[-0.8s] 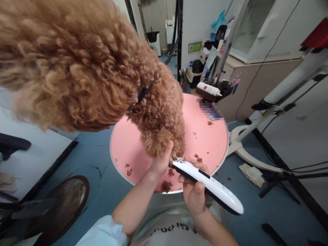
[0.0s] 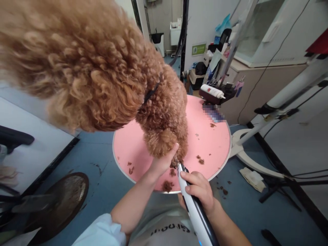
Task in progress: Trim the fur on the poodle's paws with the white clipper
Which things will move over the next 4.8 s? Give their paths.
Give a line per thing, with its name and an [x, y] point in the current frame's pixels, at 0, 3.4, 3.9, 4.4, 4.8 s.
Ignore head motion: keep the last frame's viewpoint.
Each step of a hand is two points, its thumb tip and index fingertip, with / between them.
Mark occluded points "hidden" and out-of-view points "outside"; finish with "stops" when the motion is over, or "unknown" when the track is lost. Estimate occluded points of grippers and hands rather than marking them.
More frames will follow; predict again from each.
white electric clipper: [195, 207] [198, 210] [187, 209] [208, 185] [212, 181]
brown curly poodle: [133, 87] hidden hidden [135, 94] [135, 95]
right hand: [179, 192]/[184, 190] [182, 194]/[194, 188] [177, 190]/[180, 194] [186, 178]/[184, 166] [196, 184]/[198, 169]

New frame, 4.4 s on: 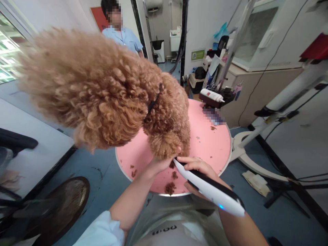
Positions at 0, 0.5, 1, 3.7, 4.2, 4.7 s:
white electric clipper: [208, 187] [211, 183] [208, 202] [197, 206] [189, 203] [218, 189]
brown curly poodle: [137, 100] [137, 100] [138, 102] hidden hidden [141, 106]
left hand: [182, 149]/[176, 153] [179, 146]/[177, 139] [183, 144]/[184, 152] unknown
right hand: [186, 180]/[184, 168] [196, 187]/[198, 171] [188, 190]/[199, 179] [185, 189]/[194, 185] [181, 182]/[185, 181] [196, 186]/[203, 170]

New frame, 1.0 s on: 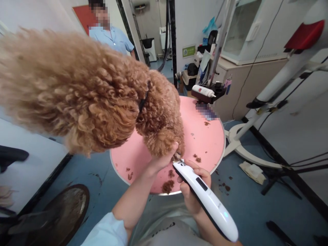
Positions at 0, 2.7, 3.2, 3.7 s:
white electric clipper: [204, 196] [194, 201] [187, 199] [213, 182]
right hand: [184, 186]/[195, 174] [182, 186]/[189, 180] [178, 179]/[181, 178] [192, 181]/[198, 165]

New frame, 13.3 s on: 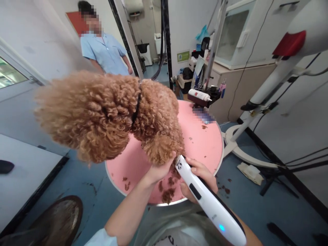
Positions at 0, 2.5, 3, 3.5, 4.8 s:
white electric clipper: [206, 198] [151, 202] [228, 104] [202, 152] [198, 166]
brown curly poodle: hidden [136, 130] [135, 126] [132, 122] [125, 117]
right hand: [183, 183]/[192, 170] [158, 207]/[156, 194] [200, 118]/[199, 111] [187, 153]/[185, 148] [179, 169]/[182, 163]

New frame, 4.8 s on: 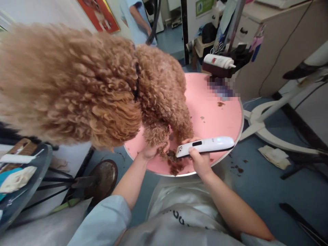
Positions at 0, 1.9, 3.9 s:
white electric clipper: [206, 146] [200, 146] [200, 141]
left hand: [169, 143]/[168, 143] [171, 141]/[175, 144] unknown
right hand: [185, 147]/[189, 142] [179, 151]/[185, 146] [185, 149]/[187, 139]

